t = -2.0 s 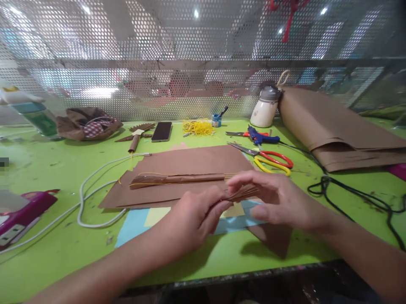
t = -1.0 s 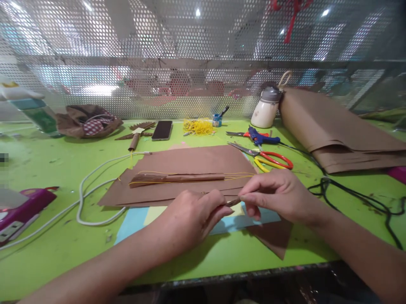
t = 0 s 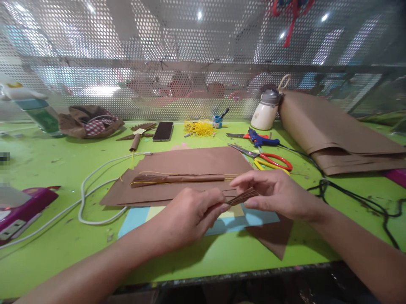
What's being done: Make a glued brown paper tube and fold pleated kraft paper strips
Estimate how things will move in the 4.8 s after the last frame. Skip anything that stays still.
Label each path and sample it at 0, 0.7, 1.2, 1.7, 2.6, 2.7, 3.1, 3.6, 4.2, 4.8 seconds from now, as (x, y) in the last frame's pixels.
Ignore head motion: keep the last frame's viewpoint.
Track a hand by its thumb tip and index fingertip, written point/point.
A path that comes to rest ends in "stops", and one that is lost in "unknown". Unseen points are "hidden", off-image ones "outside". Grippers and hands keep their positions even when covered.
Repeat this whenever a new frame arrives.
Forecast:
short pleated kraft paper strip: (236, 199) (232, 198) (235, 198) (231, 200) (229, 178) (229, 178) (229, 187) stops
left hand: (224, 208)/(217, 220) (222, 206)/(219, 211) (220, 208)/(216, 216) (212, 211)/(212, 220) (214, 185)/(204, 206) (214, 186)/(205, 207) (229, 191)/(228, 206) (230, 197)/(221, 205) (229, 196)/(220, 205) (222, 199)/(215, 206)
right hand: (243, 208)/(233, 190) (239, 198)/(239, 202) (241, 207)/(234, 202) (242, 204)/(245, 210) (253, 171)/(244, 168) (254, 172)/(245, 167) (244, 178)/(240, 181) (240, 179)/(238, 189) (241, 180)/(238, 186) (245, 176)/(236, 181)

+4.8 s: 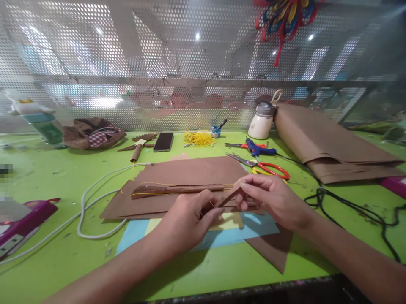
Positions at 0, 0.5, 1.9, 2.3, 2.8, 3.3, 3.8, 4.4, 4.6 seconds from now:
short pleated kraft paper strip: (226, 198) (229, 197) (228, 192) (225, 193) (223, 193) (224, 193) (230, 181) (228, 181) (226, 182)
left hand: (222, 210)/(215, 217) (226, 206)/(220, 216) (216, 200)/(216, 201) (220, 193)/(213, 199) (219, 192)/(211, 200) (220, 192)/(212, 199) (199, 174)/(196, 179) (202, 223)/(203, 228) (198, 221)/(204, 225)
right hand: (243, 187)/(235, 192) (243, 187)/(238, 192) (241, 195)/(236, 192) (240, 194)/(238, 199) (238, 194)/(239, 201) (243, 187)/(235, 188) (251, 179)/(248, 181) (245, 181)/(244, 177) (243, 184)/(242, 181)

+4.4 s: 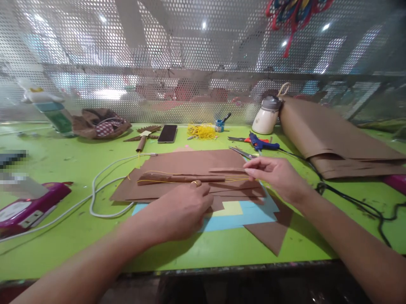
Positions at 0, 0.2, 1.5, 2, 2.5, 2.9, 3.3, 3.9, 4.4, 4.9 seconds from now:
short pleated kraft paper strip: (228, 171) (227, 172) (217, 181) (220, 182) stops
small kraft paper sheet: (215, 203) (214, 202) (192, 149) (215, 176) (224, 210) (228, 217) (229, 198) (233, 197) (235, 202) (229, 204)
left hand: (202, 208)/(204, 212) (199, 206)/(205, 210) (185, 160)/(180, 127) (208, 178)/(211, 178) (224, 196)/(220, 201) (225, 200)/(221, 207) (224, 187)/(224, 182) (223, 186)/(229, 179) (222, 189)/(228, 184) (230, 191)/(224, 189)
right hand: (246, 171)/(245, 168) (243, 174)/(242, 172) (234, 179)/(233, 180) (245, 167)/(240, 167) (234, 190)/(240, 195) (232, 202)/(230, 199) (237, 187)/(238, 185) (238, 184)/(240, 182) (242, 187)/(243, 185) (231, 191)/(233, 188)

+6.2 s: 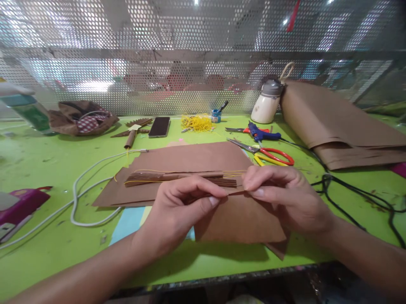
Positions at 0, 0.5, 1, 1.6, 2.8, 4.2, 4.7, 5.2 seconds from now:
small kraft paper sheet: (236, 219) (234, 219) (234, 217) (228, 227) (232, 228) (235, 223) (232, 218) (236, 225)
left hand: (221, 200)/(225, 196) (221, 210)/(232, 210) (228, 206)/(232, 201) (235, 207)/(227, 222) (236, 215)/(218, 231) (230, 210)/(214, 231) (226, 210)/(216, 229) (227, 214)/(220, 234)
right hand: (252, 193)/(251, 192) (237, 202)/(239, 203) (236, 200)/(239, 198) (233, 210)/(229, 204) (234, 206)/(235, 207) (248, 193)/(244, 189) (255, 175)/(247, 173) (233, 205)/(241, 207)

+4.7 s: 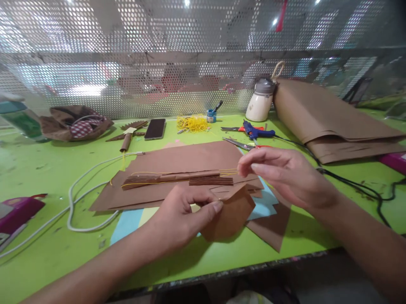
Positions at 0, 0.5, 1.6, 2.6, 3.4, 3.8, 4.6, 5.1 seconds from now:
small kraft paper sheet: (229, 215) (233, 221) (227, 227) (228, 228) (231, 213) (237, 217) (242, 232) (242, 232)
left hand: (223, 207)/(214, 226) (224, 211)/(218, 231) (225, 216)/(219, 235) (225, 214)/(217, 228) (228, 206)/(235, 211) (221, 204)/(226, 202) (218, 215)/(227, 223) (212, 215)/(223, 223)
right hand: (249, 171)/(242, 170) (229, 202)/(237, 203) (227, 210)/(234, 209) (235, 197)/(233, 198) (235, 194)/(238, 201) (235, 201)/(241, 210) (241, 209)/(247, 215) (241, 209)/(245, 216)

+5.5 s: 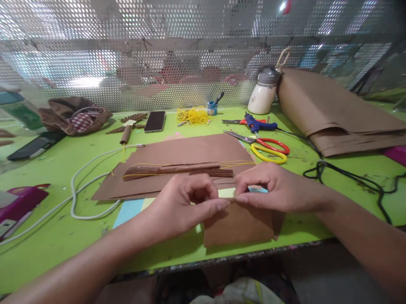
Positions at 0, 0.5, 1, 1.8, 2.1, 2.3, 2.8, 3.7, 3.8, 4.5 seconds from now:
small kraft paper sheet: (238, 223) (237, 218) (236, 219) (235, 224) (234, 223) (230, 227) (224, 220) (215, 214) (214, 214) (218, 210)
left hand: (226, 202)/(214, 211) (224, 204)/(221, 203) (219, 207)/(219, 209) (220, 207)/(214, 219) (220, 207)/(213, 220) (223, 209)/(215, 219) (209, 207)/(203, 214) (209, 202)/(205, 205) (212, 201)/(207, 204) (206, 195)/(202, 201)
right hand: (238, 202)/(244, 208) (238, 199)/(243, 205) (233, 202)/(234, 207) (231, 204)/(235, 208) (235, 200)/(240, 207) (231, 206)/(235, 211) (239, 200)/(247, 204) (238, 197)/(234, 198) (237, 199)/(234, 201) (232, 191)/(236, 196)

